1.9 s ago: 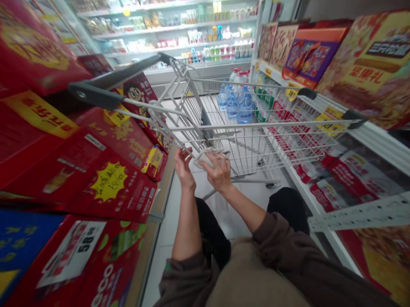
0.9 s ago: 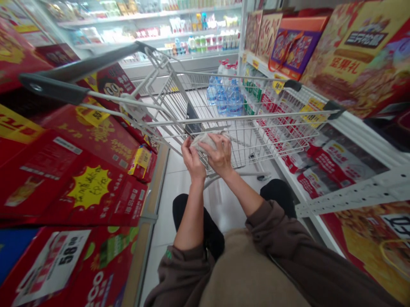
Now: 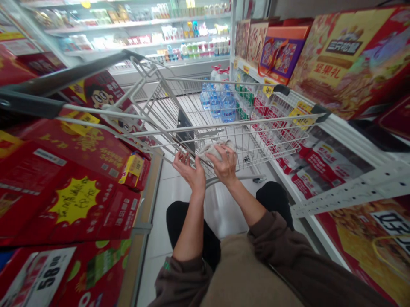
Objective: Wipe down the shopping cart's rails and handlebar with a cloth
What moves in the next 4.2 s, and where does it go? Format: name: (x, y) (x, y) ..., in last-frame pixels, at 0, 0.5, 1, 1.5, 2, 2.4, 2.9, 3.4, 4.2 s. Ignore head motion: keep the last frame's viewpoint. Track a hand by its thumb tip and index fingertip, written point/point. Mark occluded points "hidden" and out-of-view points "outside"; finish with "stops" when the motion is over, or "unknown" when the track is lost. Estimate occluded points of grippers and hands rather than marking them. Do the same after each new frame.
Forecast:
metal shopping cart: (200, 126) (200, 126) (198, 127) (195, 126) (196, 127) (201, 126) (205, 124) (208, 124) (209, 123)
light gray cloth: (212, 152) (219, 142) (228, 147) (239, 142) (252, 141) (263, 137) (273, 131) (282, 128) (288, 133)
left hand: (198, 156)/(181, 151) (203, 157)/(187, 148) (199, 158)/(183, 151) (209, 154)/(214, 151) (205, 156)/(207, 150) (239, 148)/(235, 137) (238, 150)/(237, 140) stops
right hand: (214, 159)/(206, 154) (218, 151)/(211, 146) (228, 155)/(219, 151) (238, 151)/(229, 145) (250, 151)/(242, 144) (258, 148)/(252, 139) (268, 143)/(264, 133) (275, 140)/(273, 129) (281, 141)/(283, 131)

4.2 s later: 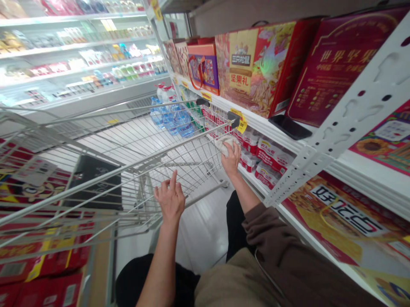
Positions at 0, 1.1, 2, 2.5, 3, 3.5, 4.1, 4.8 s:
metal shopping cart: (128, 165) (134, 162) (134, 161) (132, 161) (127, 163) (123, 165) (120, 168) (118, 168)
light gray cloth: (227, 143) (236, 142) (231, 145) (223, 151) (216, 157) (215, 157) (190, 177) (188, 173)
left hand: (178, 183)/(174, 171) (173, 188)/(172, 181) (182, 186)/(176, 180) (182, 187)/(177, 179) (182, 185)/(178, 179) (183, 186)/(179, 179) (132, 207)/(126, 198) (141, 204)/(135, 195)
right hand: (225, 153)/(223, 143) (233, 150)/(237, 139) (228, 151)/(234, 142) (222, 155)/(219, 150) (215, 160)/(212, 156) (215, 161)/(213, 155) (188, 182)/(182, 177) (186, 179)/(185, 171)

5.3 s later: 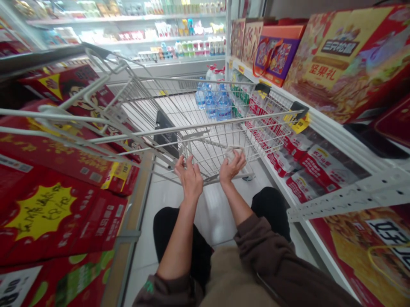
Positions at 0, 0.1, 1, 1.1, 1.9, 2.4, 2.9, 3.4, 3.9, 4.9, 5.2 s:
light gray cloth: (232, 154) (214, 160) (196, 170) (200, 172) (185, 170) (183, 181) (191, 182) (186, 177) (184, 173) (198, 182) (205, 174)
left hand: (195, 164)/(193, 157) (195, 165)/(192, 157) (146, 171)/(144, 163) (146, 171)/(145, 163) (139, 174)/(147, 165) (117, 184)/(148, 167) (157, 178)/(166, 174) (158, 179)/(166, 174) (159, 179)/(166, 174) (169, 179)/(172, 177) (173, 178)/(168, 173)
right hand: (230, 158)/(232, 152) (211, 164)/(211, 157) (192, 175)/(187, 171) (194, 176)/(189, 172) (176, 179)/(171, 174) (174, 188)/(168, 185) (186, 186)/(180, 183) (183, 184)/(178, 181) (181, 183)/(174, 180) (197, 187)/(192, 185) (203, 180)/(197, 178)

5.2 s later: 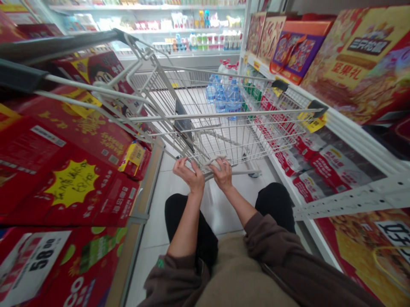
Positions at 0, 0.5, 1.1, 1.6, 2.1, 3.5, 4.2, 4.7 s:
metal shopping cart: (204, 116) (206, 116) (210, 113) (212, 115) (210, 117) (216, 113) (221, 115) (224, 115)
light gray cloth: (218, 164) (222, 163) (233, 155) (237, 150) (244, 154) (267, 150) (279, 146) (294, 142)
left hand: (192, 163)/(187, 158) (204, 155)/(197, 149) (227, 151)/(225, 146) (223, 150)/(223, 148) (218, 151)/(220, 150) (262, 147)/(260, 140) (276, 148)/(273, 139) (276, 149)/(273, 140)
right hand: (215, 170)/(210, 167) (218, 166)/(213, 163) (228, 160)/(225, 158) (234, 156)/(229, 154) (241, 158)/(237, 156) (266, 154)/(261, 150) (276, 150)/(273, 143) (291, 145)/(295, 139)

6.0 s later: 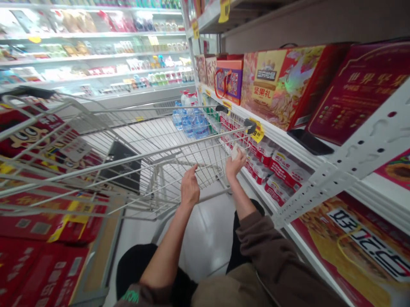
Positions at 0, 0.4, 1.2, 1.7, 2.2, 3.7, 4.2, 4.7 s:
metal shopping cart: (146, 153) (141, 156) (108, 163) (115, 154) (80, 160) (81, 164) (18, 171) (37, 177)
light gray cloth: (236, 153) (213, 147) (187, 140) (161, 139) (110, 146) (89, 157) (90, 139) (112, 141)
left hand: (194, 175)/(197, 165) (167, 175)/(177, 168) outside outside outside outside outside outside
right hand: (233, 156)/(237, 148) (210, 153)/(207, 143) (183, 150)/(178, 138) (161, 147)/(154, 137) (115, 156)/(100, 137) (98, 186)/(68, 182) (111, 163)/(70, 149) (126, 158)/(100, 146)

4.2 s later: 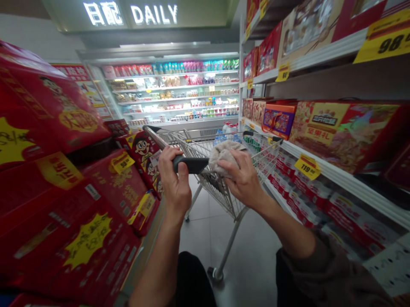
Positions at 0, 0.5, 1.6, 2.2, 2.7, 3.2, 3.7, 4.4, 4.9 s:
metal shopping cart: (218, 169) (222, 173) (219, 154) (215, 161) (216, 173) (232, 176) (236, 171) (227, 160) (228, 160)
light gray cloth: (225, 157) (246, 160) (203, 150) (253, 149) (262, 157) (293, 144) (298, 134) (280, 124) (280, 127)
left hand: (182, 165)/(184, 154) (224, 173)/(217, 156) (177, 173)/(195, 158) (181, 164)/(182, 148) (201, 168)/(197, 151) (250, 166)/(231, 150) (245, 152)/(234, 135) (216, 143)/(200, 144) (221, 142)/(205, 141)
right hand: (229, 172)/(218, 161) (247, 171)/(244, 162) (211, 147)/(200, 153) (267, 158)/(250, 154) (268, 183)/(243, 182) (281, 175)/(266, 169) (291, 160)/(275, 154) (283, 127)/(285, 98) (277, 129)/(276, 123)

